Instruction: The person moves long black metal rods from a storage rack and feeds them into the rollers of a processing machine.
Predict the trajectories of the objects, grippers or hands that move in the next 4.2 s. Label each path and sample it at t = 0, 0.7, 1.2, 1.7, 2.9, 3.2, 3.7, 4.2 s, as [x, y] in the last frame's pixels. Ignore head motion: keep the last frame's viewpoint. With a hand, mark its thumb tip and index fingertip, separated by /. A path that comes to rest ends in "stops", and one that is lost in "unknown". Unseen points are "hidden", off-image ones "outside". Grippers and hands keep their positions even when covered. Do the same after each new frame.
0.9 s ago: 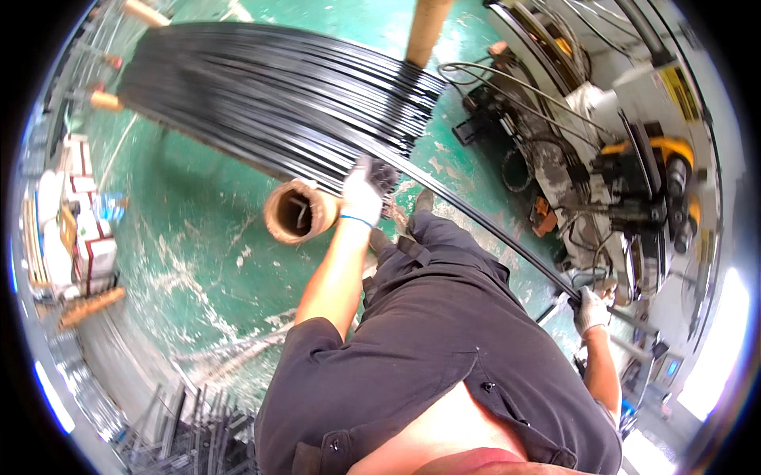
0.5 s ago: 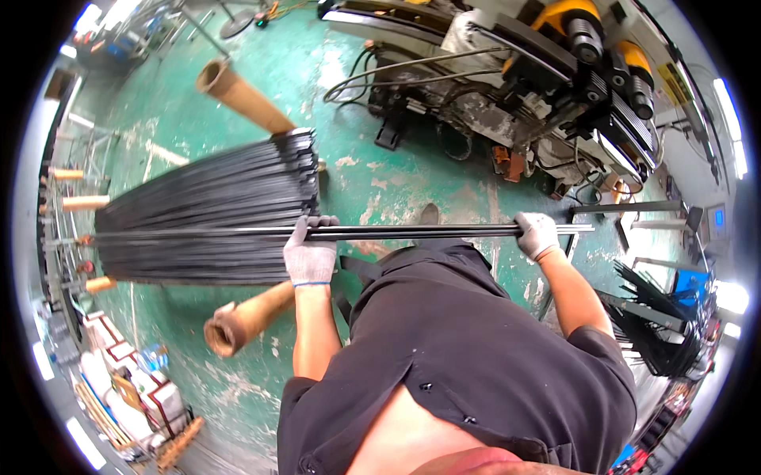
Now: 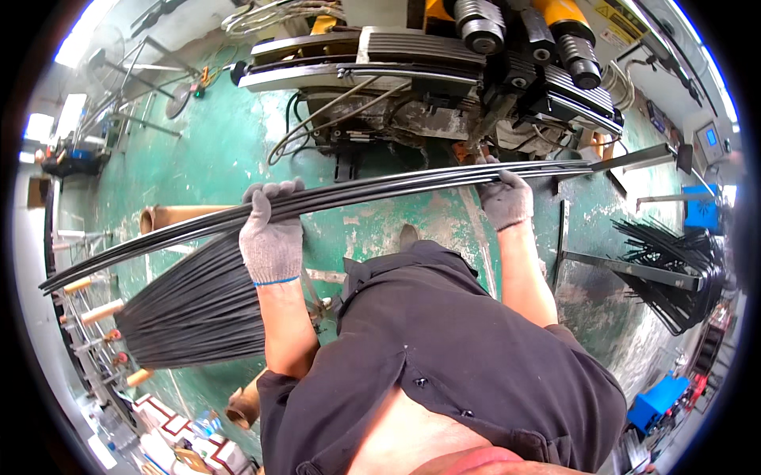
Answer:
bundle of long black metal rods: [363, 190] [393, 34] [403, 31] [409, 24] [350, 27] [336, 49] [295, 46] [374, 52]
left hand: [248, 200]/[253, 190] [214, 78]/[229, 77] [284, 51]/[301, 47] [308, 44]/[325, 42] [217, 79]/[236, 67] [162, 107]/[175, 101] [169, 104]/[180, 101] [168, 98]/[181, 90]
right hand: [508, 171]/[495, 158] [534, 82]/[529, 86] [496, 96]/[500, 89] [506, 76]/[495, 77] [489, 163]/[486, 168] [487, 201]/[483, 211] [453, 199]/[453, 205] [447, 202]/[450, 211]

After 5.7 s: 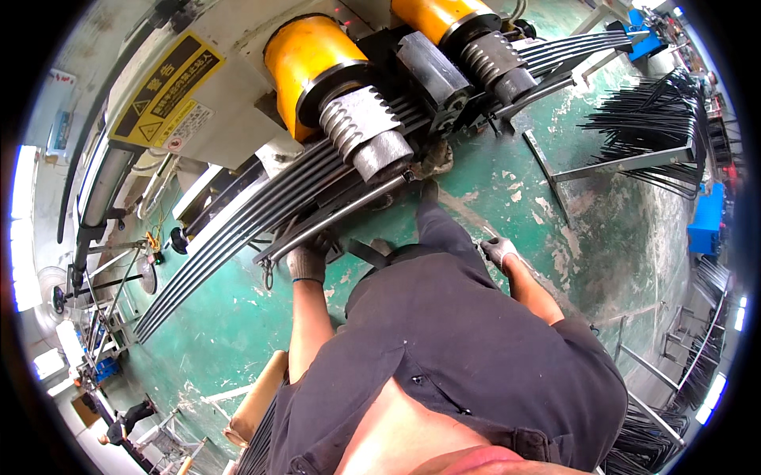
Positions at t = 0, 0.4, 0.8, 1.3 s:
bundle of long black metal rods: [314, 167] [314, 167] [314, 164] [310, 150]
left hand: [299, 228]/[300, 213] [281, 238]/[270, 229] [208, 261]/[214, 237] [85, 252]/[95, 228]
right hand: [482, 242]/[485, 245] [465, 208]/[468, 205] [451, 141]/[449, 128] [467, 94]/[452, 90]

